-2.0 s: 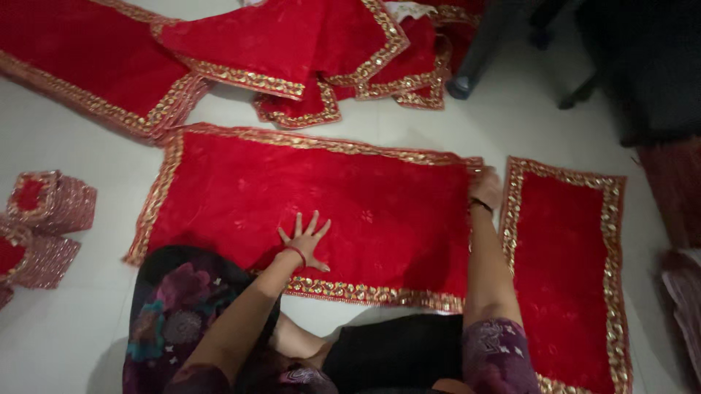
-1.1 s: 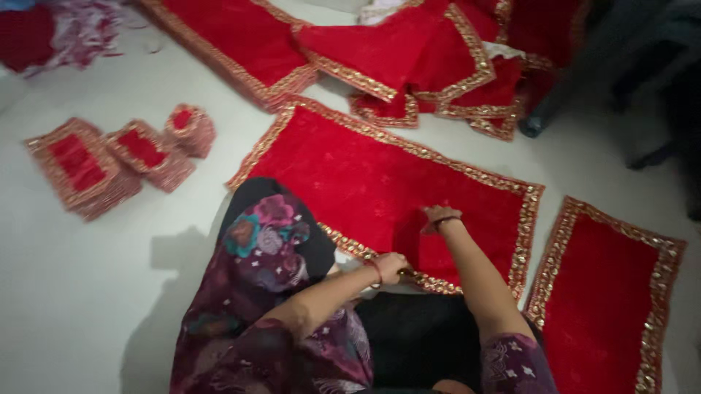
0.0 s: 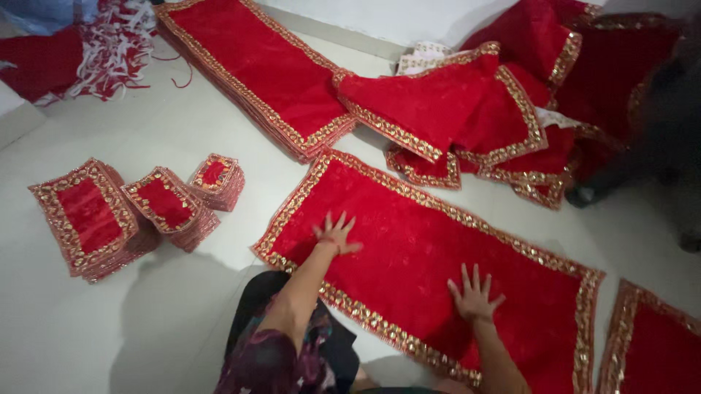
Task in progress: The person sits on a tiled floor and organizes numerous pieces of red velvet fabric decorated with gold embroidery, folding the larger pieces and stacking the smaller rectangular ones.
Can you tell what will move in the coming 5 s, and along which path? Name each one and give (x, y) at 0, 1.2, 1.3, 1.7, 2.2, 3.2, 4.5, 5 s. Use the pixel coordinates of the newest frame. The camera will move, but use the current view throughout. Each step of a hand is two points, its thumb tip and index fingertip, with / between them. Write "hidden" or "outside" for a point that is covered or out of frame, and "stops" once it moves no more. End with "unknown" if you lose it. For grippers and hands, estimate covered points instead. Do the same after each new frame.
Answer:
large red gold-bordered velvet mat: (422, 104) (422, 104) (422, 104) (438, 80) (432, 131) (432, 193) (433, 239) (409, 243)
left hand: (361, 249)/(355, 217) (417, 152)/(413, 150) (436, 147)/(430, 148) (470, 113)/(466, 109) (446, 163)/(447, 163) (411, 238)/(417, 247) (315, 210)/(308, 205) (276, 228)/(257, 226)
right hand: (444, 279)/(462, 259) (479, 244)/(496, 229) (474, 246)/(490, 232) (472, 247)/(489, 233) (453, 214)/(422, 212) (466, 219)/(469, 205) (514, 302)/(508, 289) (456, 326)/(452, 315)

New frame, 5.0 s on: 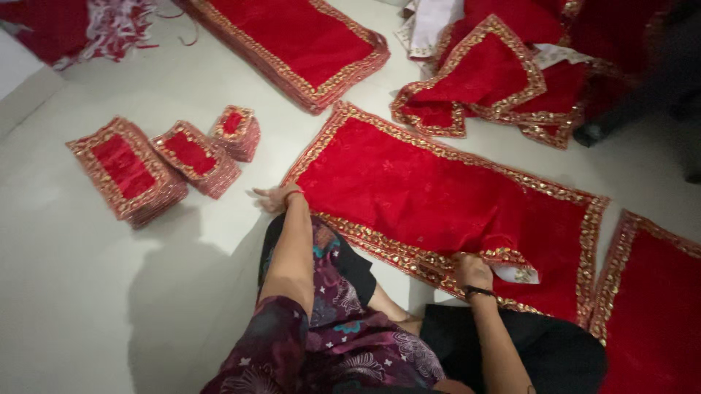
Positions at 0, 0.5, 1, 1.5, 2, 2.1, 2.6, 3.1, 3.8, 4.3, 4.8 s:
large red gold-bordered velvet mat: (411, 192) (413, 189) (416, 189) (424, 201) (431, 203) (434, 211) (452, 218) (452, 212) (451, 212) (451, 202) (444, 204)
left hand: (281, 184)/(264, 183) (397, 209)/(394, 186) (391, 229)/(384, 195) (384, 225)/(378, 191) (370, 195)/(363, 181) (368, 188)/(361, 176) (426, 150)/(431, 140) (423, 137)/(427, 129) (422, 129)/(427, 119) (414, 128)/(418, 118) (415, 136)/(413, 114)
right hand: (456, 266)/(452, 257) (531, 227)/(531, 229) (495, 230)/(498, 235) (588, 258)/(597, 270) (577, 264)/(582, 266) (583, 263)/(588, 262) (620, 225)/(630, 228) (614, 235)/(621, 234) (614, 234)/(624, 231) (615, 216)/(625, 218) (614, 215)/(625, 223)

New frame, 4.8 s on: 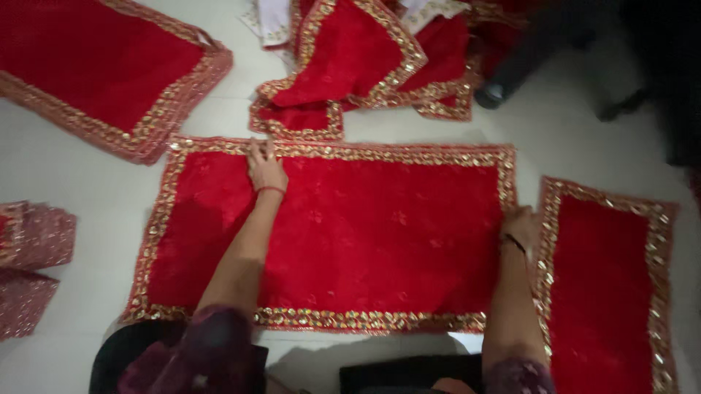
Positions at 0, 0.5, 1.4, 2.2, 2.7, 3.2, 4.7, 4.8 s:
large red gold-bordered velvet mat: (334, 235) (310, 244) (318, 249) (321, 248) (337, 239) (336, 244) (322, 242) (322, 242)
left hand: (282, 164)/(270, 138) (358, 302)/(356, 268) (328, 326)/(342, 322) (345, 324)/(377, 321) (358, 331)/(381, 315) (359, 330)/(372, 299) (334, 250)/(326, 223) (328, 216)/(323, 206)
right hand: (511, 205)/(524, 209) (501, 289)/(523, 285) (496, 304)/(509, 301) (504, 244)/(504, 245) (513, 208)/(514, 210) (511, 216)/(517, 215) (344, 265)/(358, 220) (342, 254)/(357, 219)

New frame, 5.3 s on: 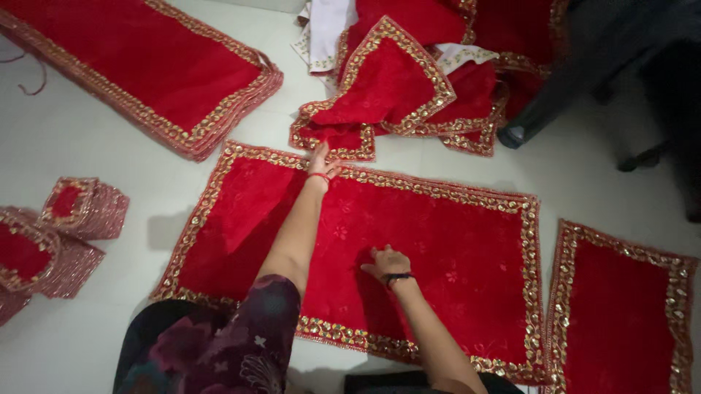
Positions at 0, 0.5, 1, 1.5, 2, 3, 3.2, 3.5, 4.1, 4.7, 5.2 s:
small red gold-bordered velvet mat: (383, 85) (404, 148) (360, 223) (379, 225) (592, 253) (622, 364) (609, 364) (607, 369) (616, 371) (628, 318) (628, 318)
left hand: (324, 140)/(323, 143) (412, 212)/(433, 207) (379, 273)/(382, 276) (355, 208)/(354, 215) (537, 186)/(530, 186) (565, 285)/(561, 252) (558, 288)/(557, 254) (544, 286)/(539, 251) (544, 289)/(549, 255) (429, 220)/(423, 204) (411, 155)/(404, 148)
right hand: (363, 266)/(375, 251) (460, 218)/(437, 215) (448, 256)/(453, 261) (424, 264)/(429, 272) (696, 365)/(695, 358) outside outside outside outside (580, 349)/(608, 350) (404, 249)/(412, 231)

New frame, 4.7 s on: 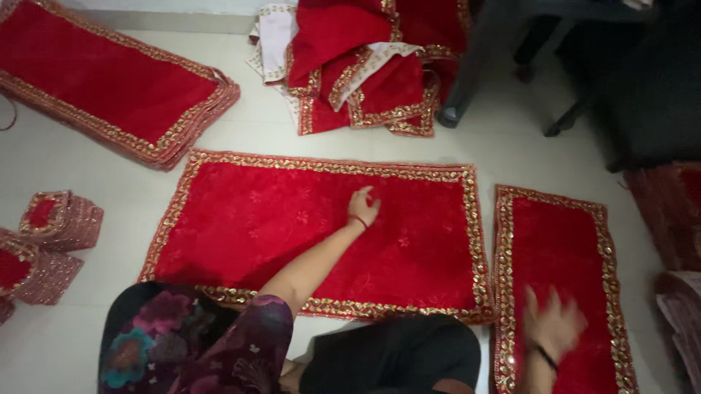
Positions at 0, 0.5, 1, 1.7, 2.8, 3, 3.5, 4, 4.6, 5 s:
small red gold-bordered velvet mat: (361, 68) (361, 68) (378, 63) (373, 61) (412, 220) (507, 275) outside (573, 296) (566, 288) (576, 295)
left hand: (381, 199)/(374, 185) (357, 143)/(351, 139) (361, 109)/(352, 101) (332, 110)/(337, 101) (399, 291)/(383, 226) (461, 335)/(454, 270) (585, 389)/(580, 351) (526, 340)/(526, 333) (513, 331)/(517, 336) (534, 351)/(533, 351)
right hand: (523, 289)/(551, 287) (359, 227)/(366, 211) (356, 240)/(356, 218) (354, 236)/(357, 220) (471, 213)/(470, 210) (567, 258)/(571, 253) outside (612, 288)/(622, 286) (629, 369)/(655, 379) outside

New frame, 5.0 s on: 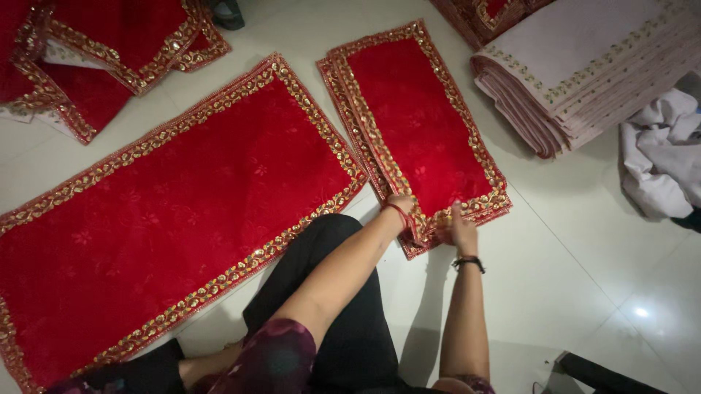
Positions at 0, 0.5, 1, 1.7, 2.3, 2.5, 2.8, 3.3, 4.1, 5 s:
small red gold-bordered velvet mat: (418, 129) (422, 132) (424, 134) (421, 133) (398, 128) stops
red velvet piece with white backing: (131, 27) (131, 27) (131, 27) (131, 27) (131, 27) (131, 27) (131, 27) (131, 27) outside (5, 46)
left hand: (417, 191)/(418, 190) (417, 198)/(418, 195) (378, 148)/(377, 147) (363, 146)/(355, 141) (405, 217)/(412, 168) (409, 207)/(412, 160) (274, 142)/(261, 116) (199, 185)/(178, 170) (193, 189)/(173, 173) (144, 196)/(158, 181)
right hand: (458, 201)/(451, 223) (434, 224)/(439, 228) (428, 237)/(455, 225) (426, 236)/(443, 224) (420, 179)/(439, 165) (419, 178)/(440, 163) (401, 157)/(421, 145) (173, 100)/(181, 99) (124, 54)/(118, 35) (120, 94)/(107, 78)

